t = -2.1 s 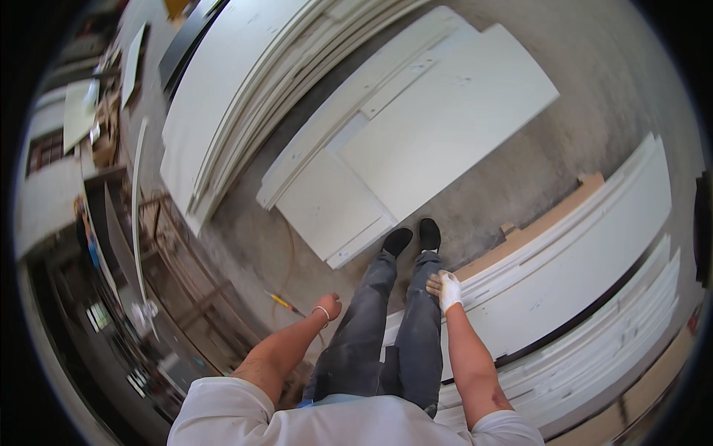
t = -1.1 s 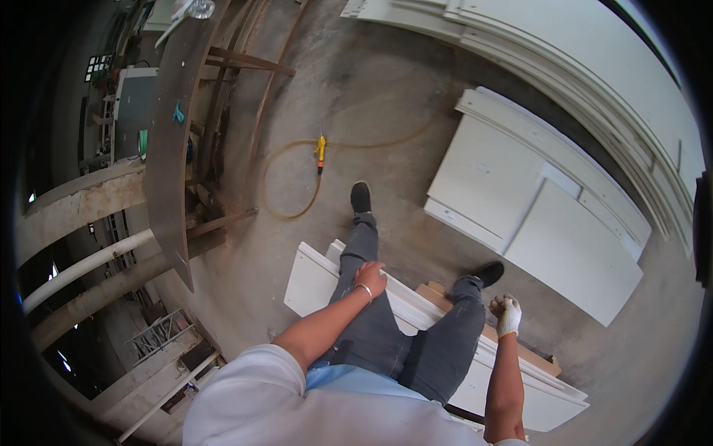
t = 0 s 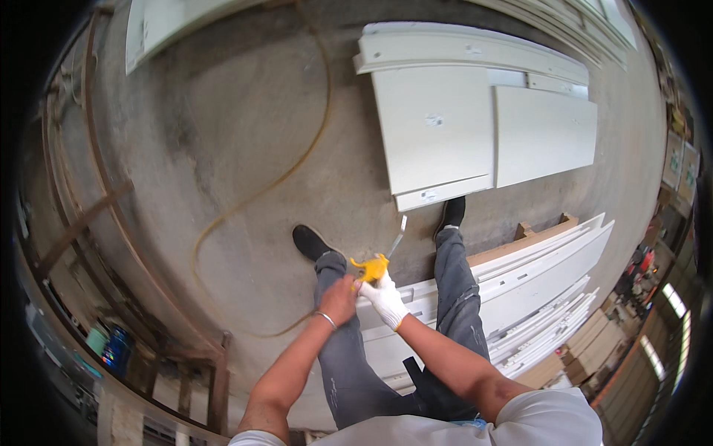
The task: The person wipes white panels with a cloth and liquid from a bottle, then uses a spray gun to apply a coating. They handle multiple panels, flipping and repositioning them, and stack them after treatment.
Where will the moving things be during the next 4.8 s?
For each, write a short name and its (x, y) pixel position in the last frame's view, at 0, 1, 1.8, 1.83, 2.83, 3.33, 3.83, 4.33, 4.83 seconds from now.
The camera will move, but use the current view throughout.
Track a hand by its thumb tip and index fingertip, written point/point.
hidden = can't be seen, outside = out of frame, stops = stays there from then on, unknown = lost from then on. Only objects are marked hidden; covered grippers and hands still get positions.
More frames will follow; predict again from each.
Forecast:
yellow air spray gun with hose: (372, 269) (469, 252) (483, 254) (485, 253) (487, 253) (482, 277) (469, 288) (533, 257) (532, 228)
wide white rectangular panel: (548, 134) (531, 139) (528, 138) (529, 138) (552, 174) (614, 214) (636, 223) (640, 227) hidden
left hand: (355, 287)/(352, 276) (466, 141)/(455, 142) (480, 179)/(467, 191) (481, 180)/(468, 191) (450, 235)/(433, 230) (522, 245)/(508, 229) (646, 240)/(637, 230) (648, 238)/(645, 238) unknown
right hand: (360, 280)/(372, 260) (488, 245)/(481, 245) (499, 244)/(490, 247) (501, 243)/(491, 247) (493, 248)/(486, 250) (495, 283)/(492, 283) (523, 324)/(515, 318) (552, 259)/(549, 257) (549, 217)/(535, 206)

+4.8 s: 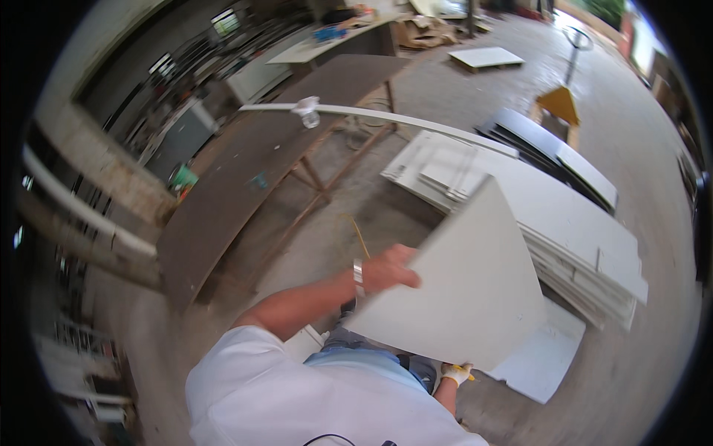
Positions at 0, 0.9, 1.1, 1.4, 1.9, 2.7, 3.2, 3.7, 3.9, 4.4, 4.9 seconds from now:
yellow air spray gun with hose: (461, 371) (304, 208) (284, 218) (283, 248) (260, 217) (227, 233) (244, 226) (242, 236) (243, 234) (257, 232) (277, 222)
wide white rectangular panel: (468, 290) (211, 242) (206, 259) (209, 290) (209, 293) (204, 312) (188, 293) (192, 267) (205, 257) (212, 243) (224, 219)
left hand: (414, 285)/(422, 276) (218, 357)/(227, 360) (225, 387)/(230, 389) (229, 421)/(246, 422) (264, 417)/(284, 421) (252, 381)/(270, 388) (216, 356)/(229, 365) (205, 331)/(199, 345) (213, 333)/(214, 351) (197, 315)/(208, 326) (216, 290)/(221, 301)
right hand: (474, 362)/(468, 352) (293, 218)/(295, 216) (277, 232)/(278, 227) (278, 260)/(278, 257) (264, 227)/(265, 229) (233, 235)/(238, 235) (249, 231)/(250, 234) (241, 235)/(244, 235) (242, 233)/(247, 232) (258, 230)/(263, 230) (278, 222)/(284, 221)

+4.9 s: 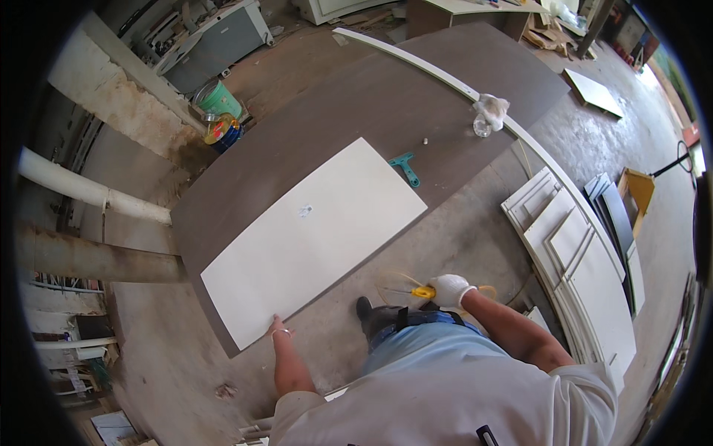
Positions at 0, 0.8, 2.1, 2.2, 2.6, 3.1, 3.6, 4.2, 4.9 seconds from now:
yellow air spray gun with hose: (423, 292) (440, 317) (460, 414) (456, 412) (448, 399) (466, 376) (487, 389) (487, 377) (493, 396)
wide white rectangular panel: (314, 240) (342, 197) (469, 219) (469, 219) hidden hidden hidden hidden hidden
left hand: (272, 314)/(277, 324) (380, 232)/(369, 208) (483, 337)/(484, 331) (491, 337)/(491, 332) (507, 319)/(511, 315) (520, 325)/(533, 315) (516, 327)/(530, 320) (527, 344)/(539, 336) (522, 338)/(528, 329)
right hand: (430, 298)/(431, 291) (449, 321)/(449, 317) (456, 415)/(452, 416) (453, 415)/(448, 416) (448, 402)/(447, 401) (465, 380)/(466, 380) (487, 387)/(487, 390) (485, 378)/(488, 379) (495, 390)/(493, 392)

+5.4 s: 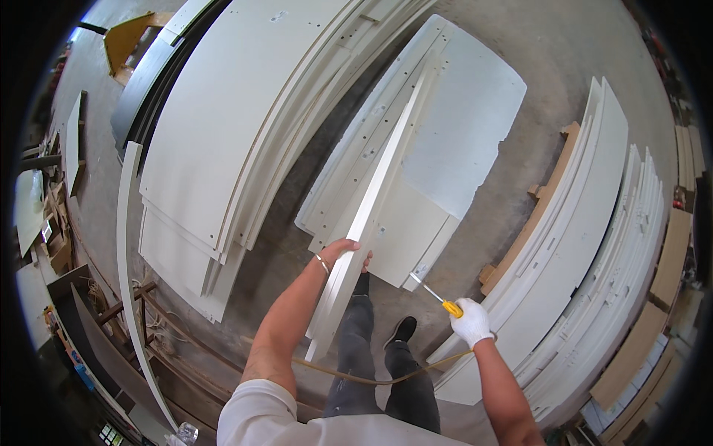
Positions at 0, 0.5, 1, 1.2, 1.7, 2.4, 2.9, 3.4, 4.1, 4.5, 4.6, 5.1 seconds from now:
yellow air spray gun with hose: (452, 309) (451, 279) (436, 276) (436, 277) (417, 284) (415, 298) (420, 296) (426, 308) (422, 303) (422, 310) (426, 308) (472, 307)
bunch of three narrow white strips: (373, 201) (400, 210) (438, 228) (437, 229) (433, 232) (456, 241) (460, 245) (468, 247) (466, 245) (467, 248) stops
left hand: (357, 246)/(370, 247) (389, 240)/(386, 232) (426, 248)/(415, 245) (418, 251)/(409, 248) (418, 261)/(407, 254) (421, 279)/(405, 263) (421, 268)/(413, 261) (427, 276)/(423, 258) (421, 236)/(434, 249) (419, 235)/(432, 252) (419, 238)/(432, 251) (443, 236)/(439, 249)
right hand: (454, 311)/(458, 308) (451, 281)/(455, 278) (423, 276)/(424, 276) (422, 281)/(424, 279) (408, 285)/(415, 272) (403, 298)/(402, 289) (406, 302)/(418, 275) (412, 308)/(423, 284) (409, 305)/(426, 277) (413, 310)/(426, 286) (415, 312)/(421, 294) (468, 310)/(468, 310)

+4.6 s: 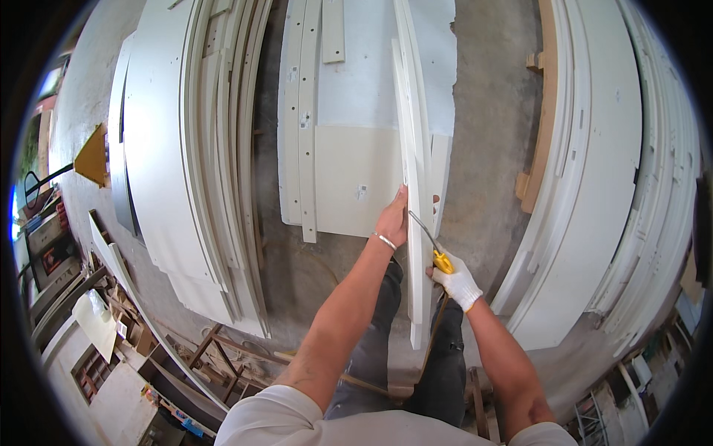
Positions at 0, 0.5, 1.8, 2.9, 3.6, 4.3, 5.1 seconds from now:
yellow air spray gun with hose: (442, 262) (501, 242) (558, 400) (411, 439) (412, 438) (410, 440) (401, 438)
bunch of three narrow white strips: (417, 178) (414, 184) (572, 262) outside outside outside outside
left hand: (397, 182)/(425, 189) (414, 169)/(427, 185) (544, 201)/(522, 189) outside (457, 444)/outside (442, 443)/(434, 445) (450, 444)/outside
right hand: (427, 272)/(432, 246) (496, 249)/(499, 247) (558, 402)/(562, 396) (421, 438)/(404, 436) (421, 438)/(411, 433) (421, 438)/(410, 433) (414, 435)/(401, 430)

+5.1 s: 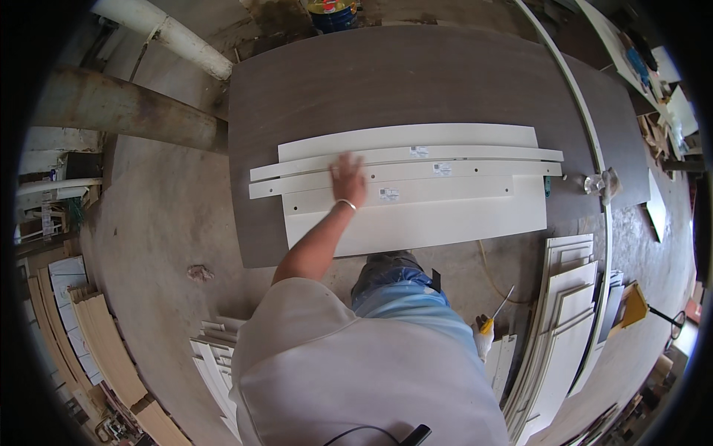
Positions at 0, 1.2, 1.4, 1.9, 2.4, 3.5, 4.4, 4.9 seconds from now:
yellow air spray gun with hose: (487, 327) (447, 300) (466, 312) (443, 336) (444, 373) (454, 384) (458, 363) (450, 362)
bunch of three narrow white strips: (407, 175) (427, 170) (440, 169) (472, 170) (472, 170) hidden hidden hidden
left hand: (361, 176)/(357, 156) (393, 170)/(394, 146) (429, 171)/(430, 146) (429, 188)/(441, 151) (463, 263)/(472, 254) (496, 336)/(505, 335) (478, 334)/(496, 329) (487, 333)/(496, 329)
right hand: (475, 325)/(482, 314) (451, 304)/(452, 300) (464, 315)/(465, 314) (445, 341)/(449, 332) (440, 381)/(441, 375) (454, 383)/(453, 384) (456, 365)/(455, 366) (448, 364)/(447, 365)

